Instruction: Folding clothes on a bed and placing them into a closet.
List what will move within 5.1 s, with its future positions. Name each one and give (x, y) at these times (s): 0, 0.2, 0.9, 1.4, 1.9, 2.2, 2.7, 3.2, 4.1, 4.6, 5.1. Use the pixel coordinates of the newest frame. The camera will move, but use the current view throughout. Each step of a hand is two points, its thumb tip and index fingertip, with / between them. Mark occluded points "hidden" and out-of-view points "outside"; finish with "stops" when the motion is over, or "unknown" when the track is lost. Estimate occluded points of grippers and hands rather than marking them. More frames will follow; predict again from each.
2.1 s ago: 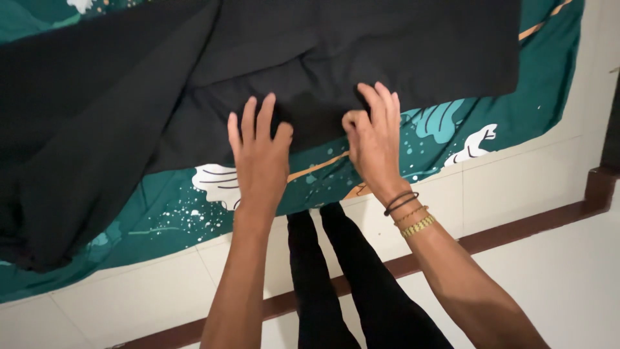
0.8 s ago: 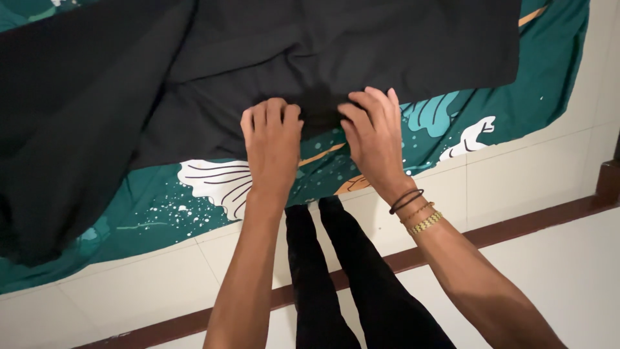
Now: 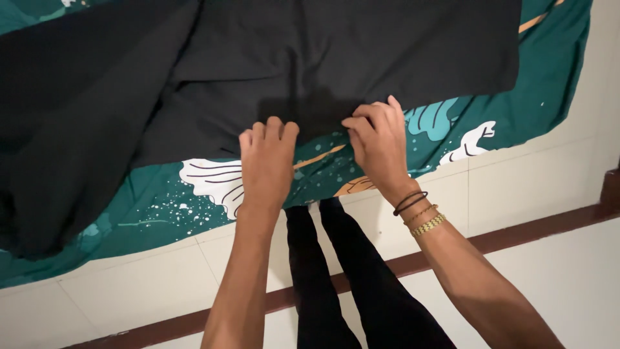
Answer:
black trousers: (228, 76) (225, 76) (224, 82) (213, 77) (203, 78) (200, 85) (192, 90) (174, 95) (150, 102) (129, 114) (91, 126)
left hand: (279, 146)/(290, 127) (276, 145)/(288, 129) (258, 148)/(268, 113) (254, 153)/(255, 121) (209, 157)/(200, 121) (180, 145)/(177, 117) (178, 161)/(175, 150) (167, 178)/(164, 167) (96, 196)/(66, 166) (88, 209)/(57, 181) (2, 223)/outside
right hand: (352, 130)/(347, 122) (352, 128)/(348, 122) (310, 143)/(296, 121) (295, 155)/(279, 134) (245, 165)/(229, 142) (224, 149)/(215, 143) (213, 164)/(196, 153) (207, 185)/(179, 158) (127, 193)/(81, 178) (99, 197)/(80, 192) (44, 174)/(36, 169)

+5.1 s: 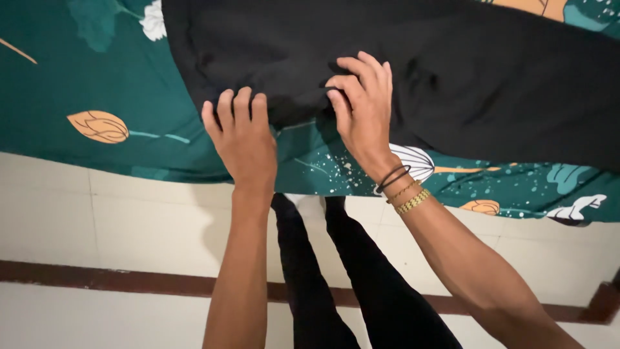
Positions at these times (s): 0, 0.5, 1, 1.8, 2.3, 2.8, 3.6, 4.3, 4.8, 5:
black trousers: (407, 73) (410, 62) (403, 41) (402, 15) (395, 16) (405, 24) (419, 60) (406, 80) (407, 85) (408, 89)
left hand: (256, 116)/(258, 94) (250, 83)/(251, 57) (232, 28)/outside outside (221, 37)/outside (205, 39)/outside (195, 85)/(179, 38) (268, 107)/(278, 88) (266, 121)/(270, 113) (285, 124)/(297, 104)
right hand: (330, 92)/(331, 86) (308, 85)/(299, 67) (309, 10)/outside (246, 62)/(244, 33) (247, 46)/(250, 34) (265, 98)/(258, 82) (290, 113)/(293, 100) (309, 115)/(309, 106) (327, 138)/(325, 115) (330, 137)/(326, 123)

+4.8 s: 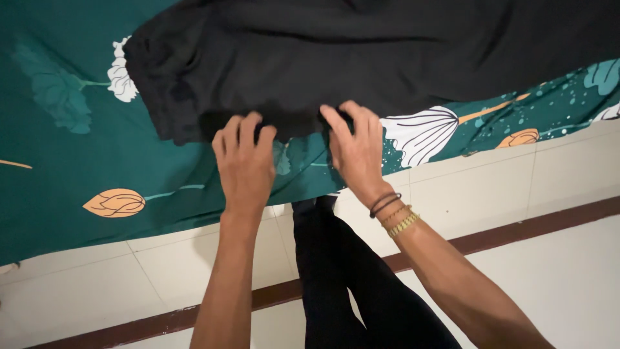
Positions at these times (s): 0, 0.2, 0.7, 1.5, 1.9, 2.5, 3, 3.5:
black trousers: (402, 48) (403, 51) (416, 51) (413, 61) (407, 63) (414, 58) (404, 59) (407, 55)
left hand: (266, 140)/(267, 131) (286, 136)/(290, 111) (307, 153)/(313, 134) (351, 154)/(357, 148) (331, 151)/(341, 139) (297, 132)/(296, 104) (273, 133)/(261, 99) (282, 122)/(284, 97)
right hand: (334, 134)/(324, 113) (336, 132)/(328, 121) (352, 153)/(339, 134) (397, 147)/(397, 137) (396, 142)/(396, 131) (362, 159)/(343, 133) (326, 149)/(315, 123) (324, 139)/(314, 108)

